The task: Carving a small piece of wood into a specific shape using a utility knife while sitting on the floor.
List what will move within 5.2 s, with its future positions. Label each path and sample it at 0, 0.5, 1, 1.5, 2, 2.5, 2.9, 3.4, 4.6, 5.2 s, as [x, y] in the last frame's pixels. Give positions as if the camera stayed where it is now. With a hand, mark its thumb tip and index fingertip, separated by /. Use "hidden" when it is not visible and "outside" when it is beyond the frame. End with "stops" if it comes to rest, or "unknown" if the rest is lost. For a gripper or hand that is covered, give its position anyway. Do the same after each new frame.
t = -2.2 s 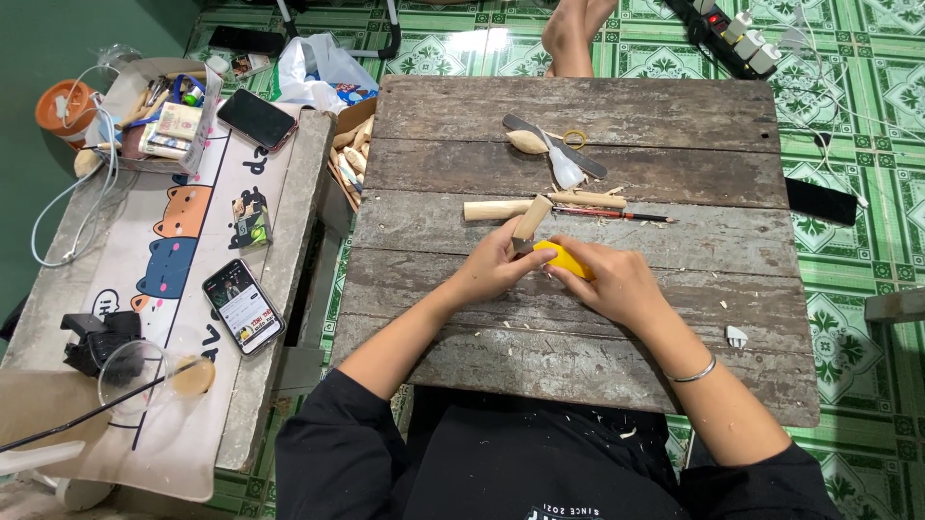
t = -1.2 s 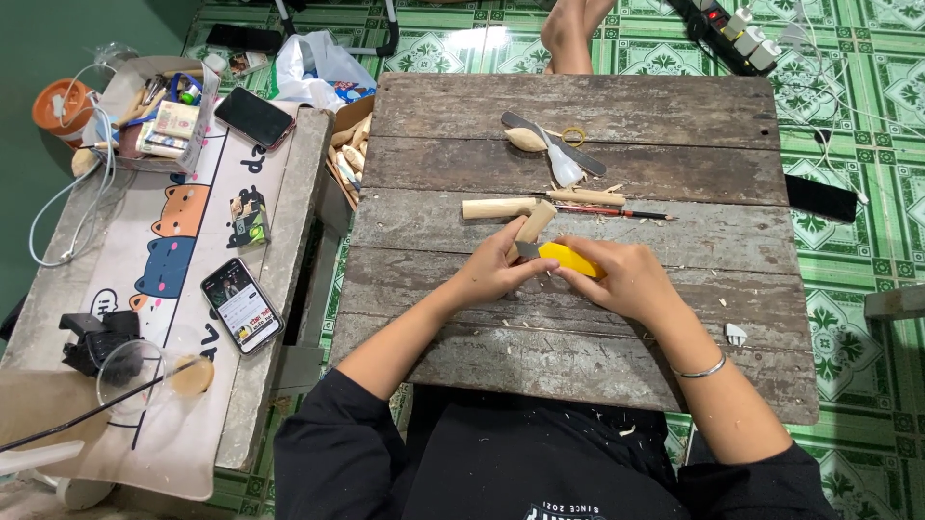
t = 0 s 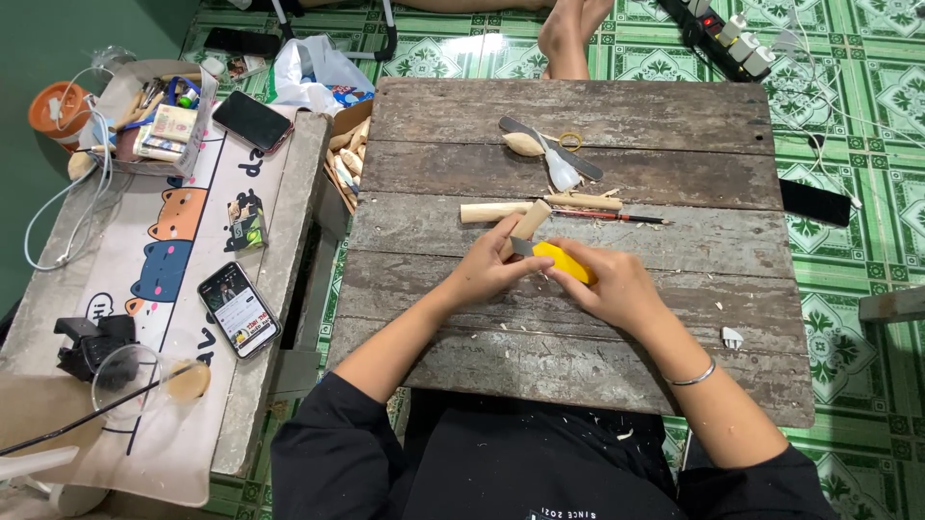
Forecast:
yellow utility knife: [555, 259] [557, 245] [553, 259] [558, 250] [557, 251] [556, 253] [557, 254] [557, 261] [556, 258] [581, 230]
small whittled wooden stick: [526, 227] [519, 226] [525, 225] [523, 225] [522, 228] [523, 226] [526, 235] [528, 237] [530, 242] [523, 246]
left hand: [560, 269]/[541, 248] [554, 243]/[533, 237] [549, 263]/[540, 233] [563, 249]/[544, 234] [553, 252]/[521, 258] [551, 255]/[542, 229] [540, 257]/[533, 258] [558, 273]/[544, 256] [556, 263]/[521, 279] [520, 238]/[549, 225]
right hand: [556, 275]/[554, 246] [550, 264]/[553, 231] [551, 274]/[549, 243] [554, 269]/[556, 236] [556, 269]/[556, 239] [557, 272]/[557, 244] [554, 271]/[554, 244] [552, 278]/[549, 245] [557, 276]/[552, 244] [580, 246]/[582, 215]

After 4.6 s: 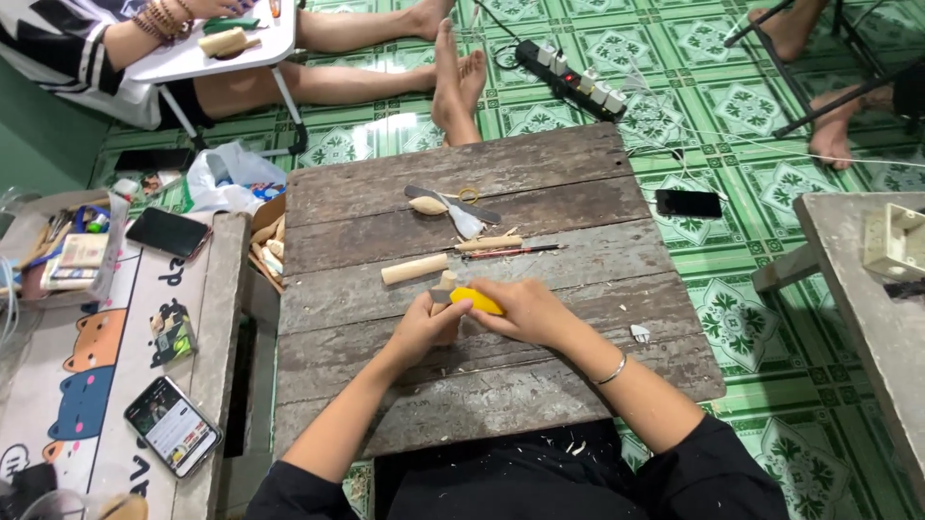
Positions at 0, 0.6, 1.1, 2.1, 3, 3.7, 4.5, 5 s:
yellow utility knife: [470, 300] [483, 271] [477, 290] [474, 287] [475, 298] [469, 291] [472, 295] [467, 287]
left hand: [471, 305]/[444, 327] [433, 290]/[458, 273] [448, 296]/[449, 267] [468, 292]/[459, 307] [468, 300]/[454, 298] [469, 291]/[438, 308] [467, 294]/[448, 302] [458, 283]/[439, 304]
right hand: [473, 316]/[464, 289] [486, 286]/[481, 259] [479, 302]/[473, 280] [477, 299]/[471, 277] [477, 308]/[470, 285] [472, 305]/[467, 280] stops

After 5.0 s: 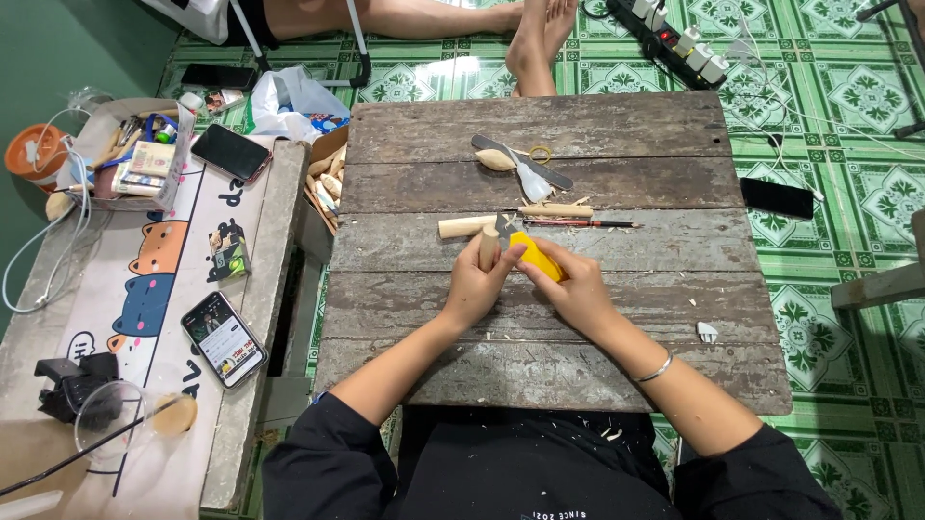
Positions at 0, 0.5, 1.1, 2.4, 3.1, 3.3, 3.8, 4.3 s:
yellow utility knife: [529, 251] [535, 265] [534, 257] [541, 267] [541, 267] [538, 269] [537, 259] [535, 267]
small whittled wooden stick: [488, 248] [500, 250] [497, 250] [509, 242] stops
left hand: [521, 246]/[497, 264] [533, 268]/[510, 270] [523, 254]/[509, 272] [536, 275]/[525, 266] [532, 271]/[517, 274] [537, 271]/[520, 268] [524, 256]/[509, 266] [531, 270]/[508, 271]
right hand: [524, 268]/[527, 243] [534, 276]/[532, 255] [530, 272]/[530, 246] [539, 282]/[537, 256] [541, 281]/[538, 255] [538, 284]/[536, 259] [536, 272]/[535, 249] [535, 279]/[537, 257]

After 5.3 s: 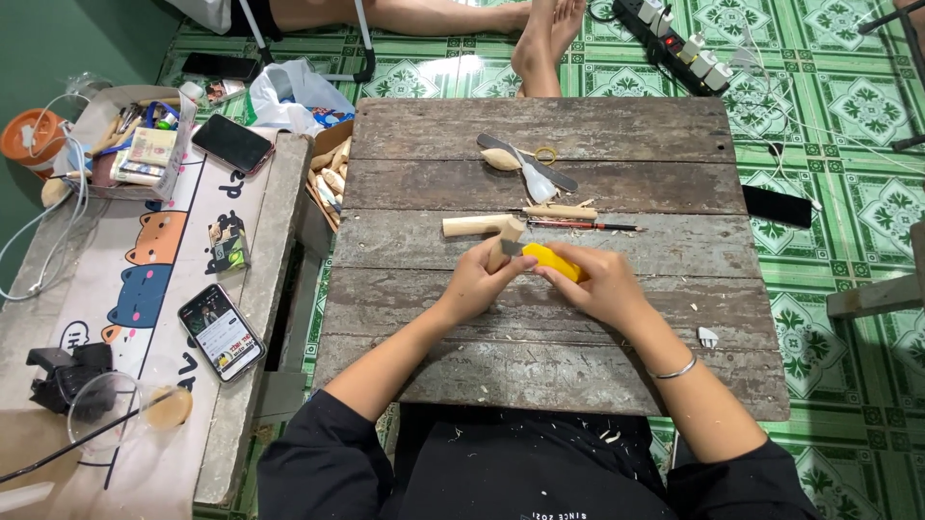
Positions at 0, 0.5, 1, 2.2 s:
yellow utility knife: [546, 260] [543, 261] [542, 259] [550, 242]
small whittled wooden stick: [504, 243] [504, 242] [506, 244] [509, 220]
left hand: [533, 259]/[509, 269] [537, 265]/[510, 271] [534, 261]/[498, 275] [506, 234]/[510, 205]
right hand: [546, 273]/[546, 248] [541, 274]/[545, 252] [545, 273]/[546, 250] [545, 257]/[542, 217]

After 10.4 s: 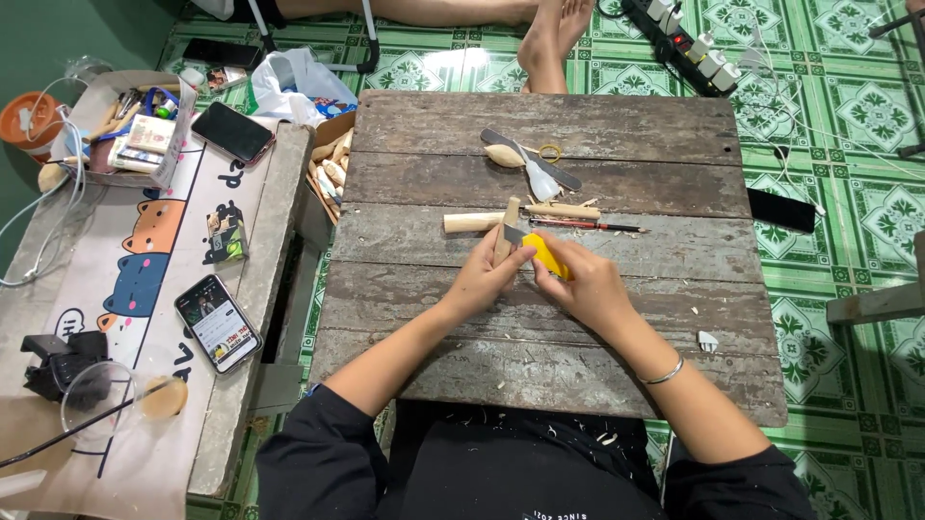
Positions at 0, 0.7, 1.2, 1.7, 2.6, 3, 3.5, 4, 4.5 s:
yellow utility knife: [539, 250] [536, 263] [536, 258] [541, 263] [539, 264] [538, 255] [536, 271] stops
left hand: [536, 251]/[523, 252] [538, 270]/[535, 226] [537, 260]/[532, 231] [537, 271]/[523, 256] [535, 268]/[526, 243] [536, 262]/[521, 266] [553, 275]/[527, 270] [540, 261]/[512, 267] [541, 271]/[519, 265]

